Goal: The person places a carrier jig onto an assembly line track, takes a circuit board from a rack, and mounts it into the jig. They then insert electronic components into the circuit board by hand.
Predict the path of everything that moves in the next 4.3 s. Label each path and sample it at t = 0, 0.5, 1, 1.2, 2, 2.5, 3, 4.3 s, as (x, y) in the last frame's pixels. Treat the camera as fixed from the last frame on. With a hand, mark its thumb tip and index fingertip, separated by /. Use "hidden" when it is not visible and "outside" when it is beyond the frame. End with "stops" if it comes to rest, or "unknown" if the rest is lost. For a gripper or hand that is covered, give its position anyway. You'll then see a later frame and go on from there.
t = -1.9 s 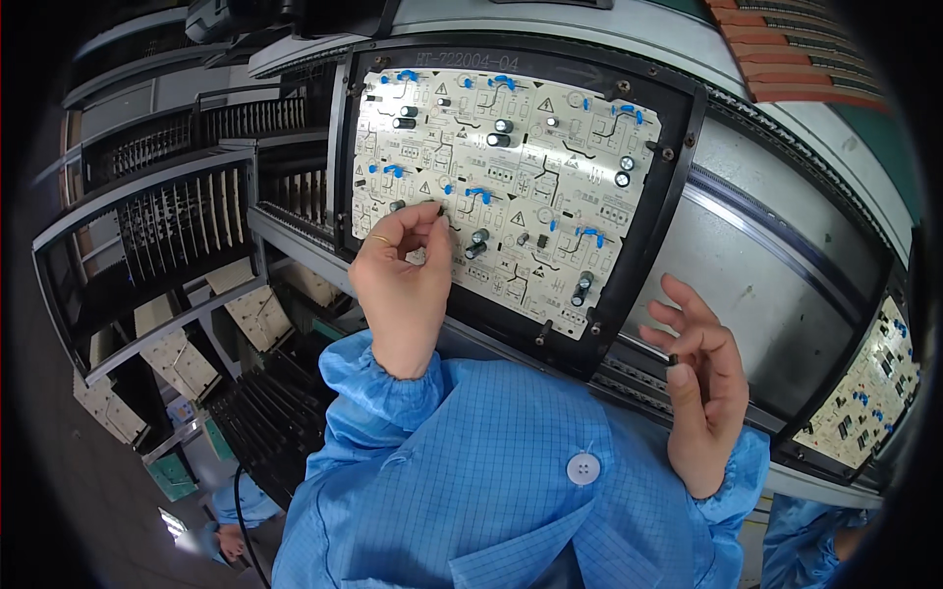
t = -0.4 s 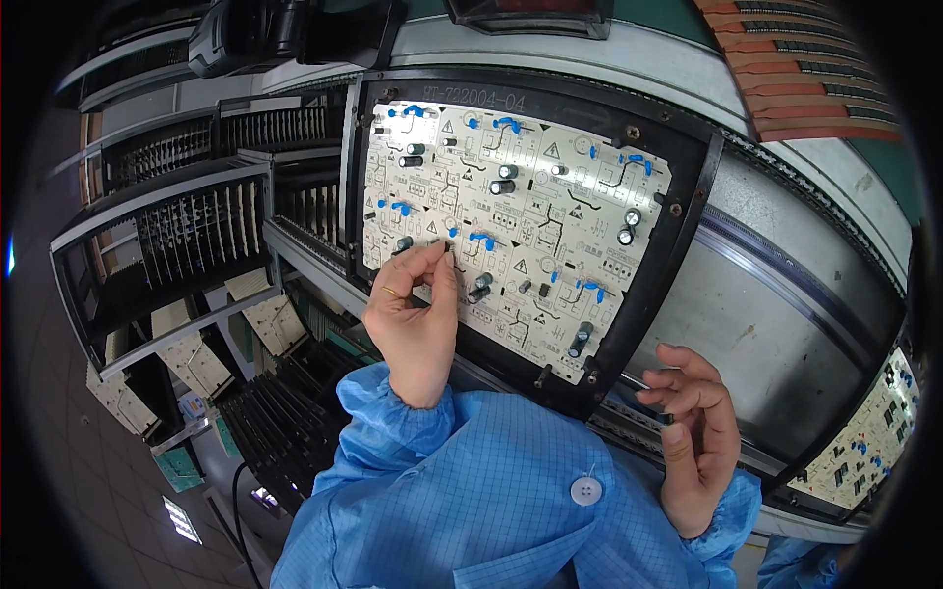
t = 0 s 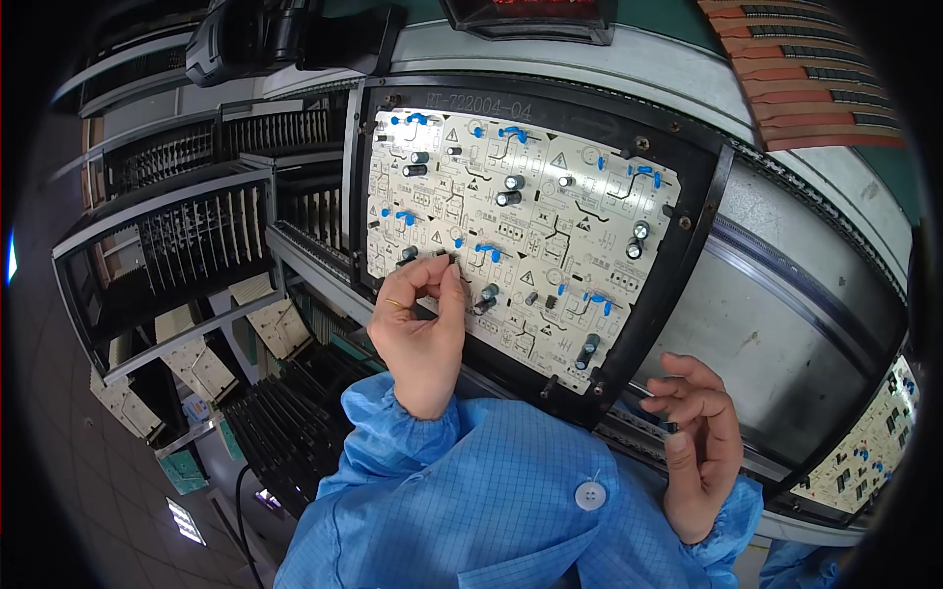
left hand: (452, 272)/(441, 262) (454, 271)/(446, 265) (459, 261)/(447, 258) (462, 258)/(451, 258) (446, 235)/(428, 231) (449, 226)/(433, 225) (458, 227)/(444, 225) (471, 232)/(460, 220)
right hand: (676, 426)/(672, 414) (675, 427)/(671, 413) (674, 428)/(670, 414) (670, 429)/(669, 414) (639, 379)/(646, 380) (626, 359)/(633, 352) (626, 356)/(636, 342) (646, 345)/(645, 336)

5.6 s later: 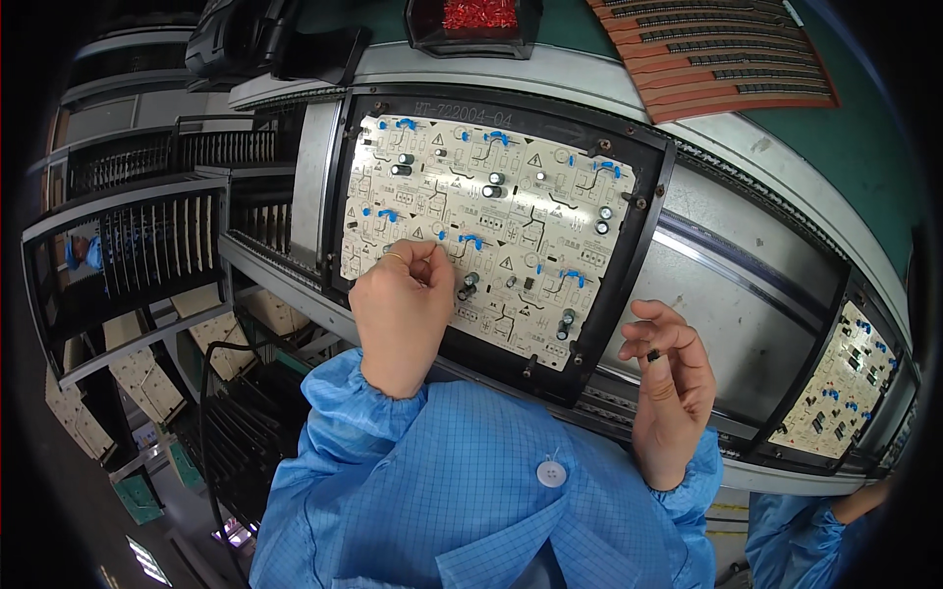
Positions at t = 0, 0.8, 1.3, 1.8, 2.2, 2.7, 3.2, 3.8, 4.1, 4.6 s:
small black IC chip: (653, 355) (651, 360) hidden hidden hidden hidden (651, 334) (649, 356) (658, 352) (664, 348)
left hand: (439, 254)/(431, 254) (443, 263)/(436, 260) (433, 221)/(417, 226) (438, 239)/(411, 240) (440, 241)/(415, 241) (435, 263)/(424, 262) (442, 277)/(435, 260) (438, 263)/(427, 262) (436, 269)/(426, 261) (438, 273)/(430, 260)
right hand: (657, 359)/(647, 341) (659, 360)/(648, 352) (587, 320)/(589, 302) (585, 310)/(587, 305) (595, 300)/(594, 290) (614, 330)/(613, 312) (660, 338)/(645, 315) (657, 355)/(641, 342) (668, 354)/(648, 340) (679, 350)/(653, 332)

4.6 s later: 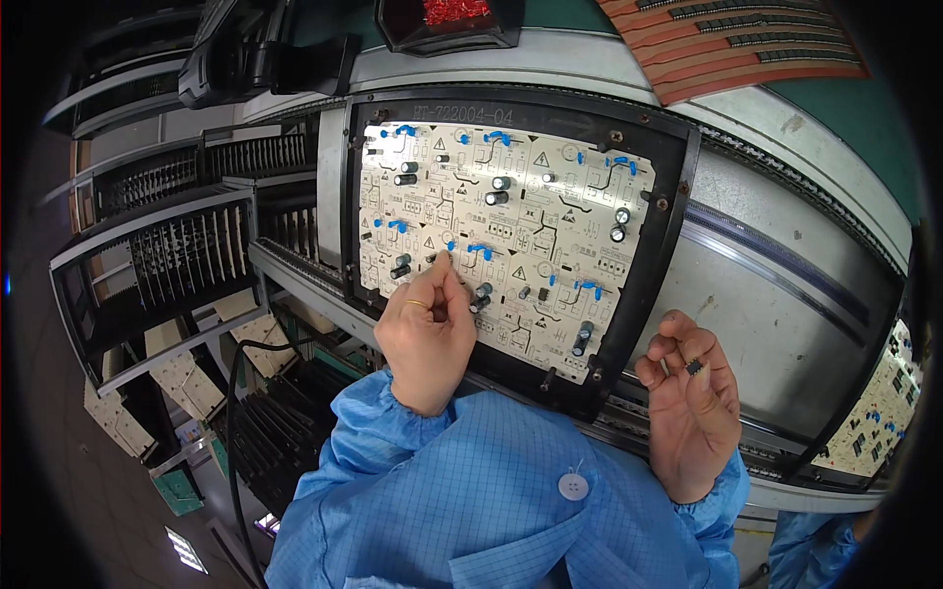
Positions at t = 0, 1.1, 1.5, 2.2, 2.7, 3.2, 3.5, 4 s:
left hand: (453, 275)/(444, 262) (406, 262)/(409, 239) (249, 66)/(270, 4) unknown
right hand: (710, 371)/(683, 347) (633, 288)/(612, 275) (796, 429)/(805, 397) unknown

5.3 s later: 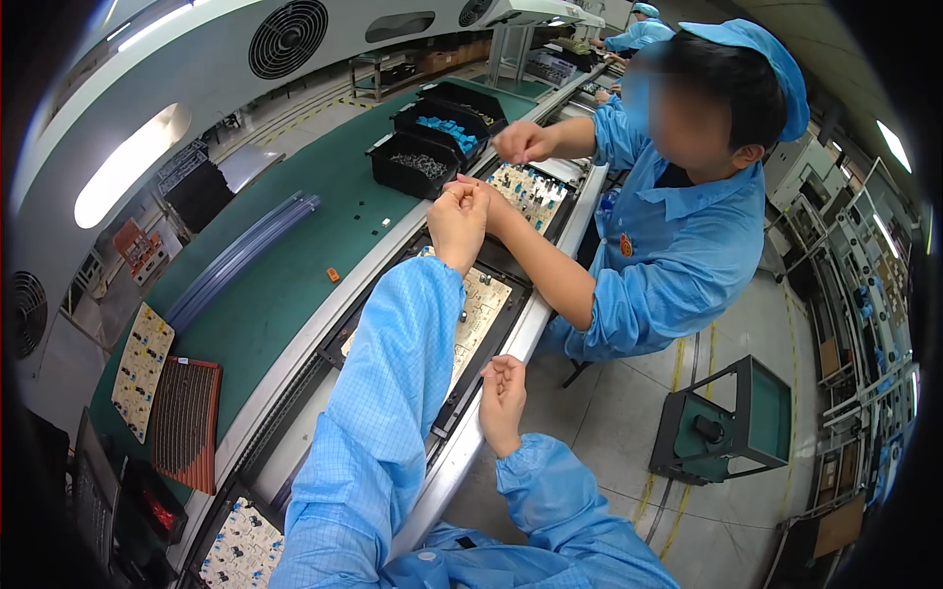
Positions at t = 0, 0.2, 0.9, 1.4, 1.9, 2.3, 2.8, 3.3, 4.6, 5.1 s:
small black IC chip: hidden hidden hidden (283, 541) (264, 588) outside outside outside (262, 509) (260, 508)
small red LED: (461, 180) (480, 183) hidden hidden hidden hidden hidden hidden hidden hidden
left hand: (481, 189)/(477, 190) (483, 190)/(480, 196) (445, 220)/(464, 227) (237, 512)/(283, 507) outside/(268, 581) outside/(265, 585) outside/(270, 586) outside outside outside
right hand: (491, 369)/(496, 360) (487, 370)/(492, 361) (493, 364)/(496, 358) (303, 543)/(278, 536) (271, 585)/(253, 581) outside outside outside (258, 511)/(263, 503) (256, 510)/(262, 502)

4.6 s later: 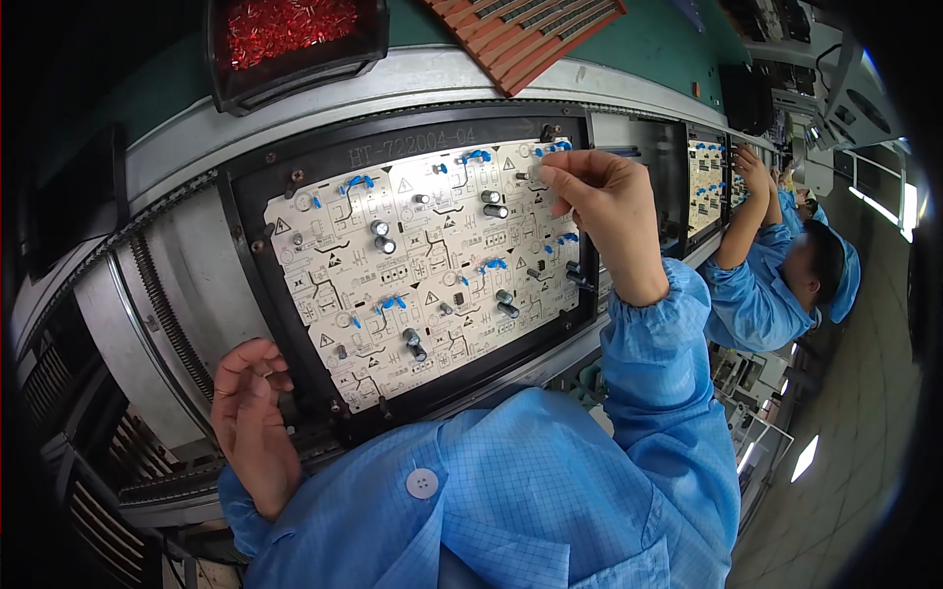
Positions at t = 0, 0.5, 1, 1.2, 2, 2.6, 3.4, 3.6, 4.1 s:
left hand: (255, 375)/(265, 345) (255, 389)/(262, 350) (251, 395)/(260, 352) (252, 396)/(260, 353) (249, 398)/(258, 357) (252, 395)/(258, 361) (251, 385)/(260, 358) stops
right hand: (545, 172)/(544, 165) (546, 170)/(547, 163) (547, 169)/(548, 163) (547, 170)/(548, 165) (545, 173)/(547, 167) (536, 186)/(544, 181) (532, 188)/(539, 175) (528, 193)/(538, 175) (561, 244)/(528, 180)

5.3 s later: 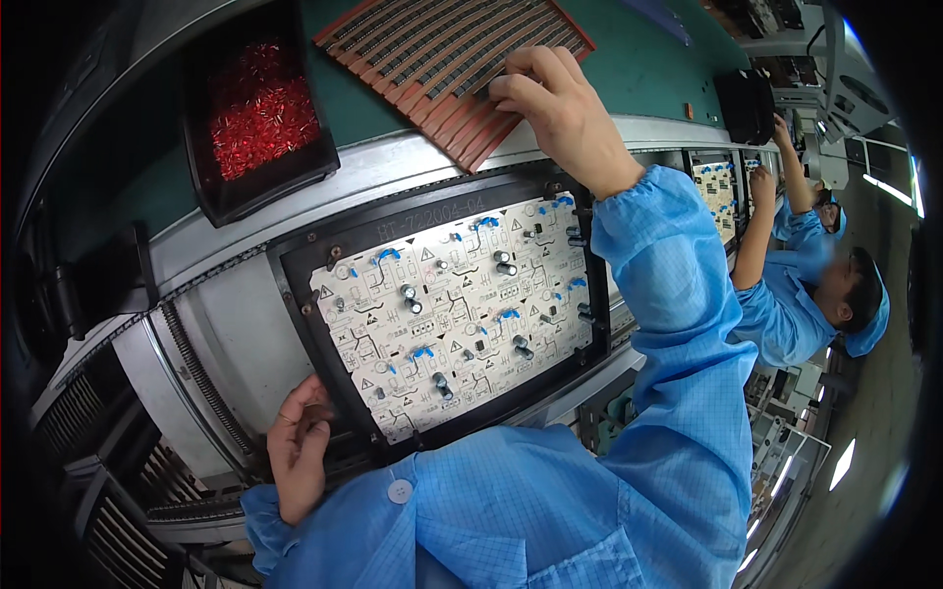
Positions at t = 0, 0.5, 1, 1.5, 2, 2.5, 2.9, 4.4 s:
small black IC chip: (494, 97) (482, 247) (485, 240) (476, 242) (481, 246) stops
left hand: (324, 428)/(318, 379) (337, 434)/(341, 367) (304, 436)/(314, 400) stops
right hand: (518, 100)/(504, 90) (484, 251)/(487, 257) (489, 240)/(492, 250) (479, 244)/(487, 248) (478, 254)/(489, 251) (479, 259)/(491, 260) stops

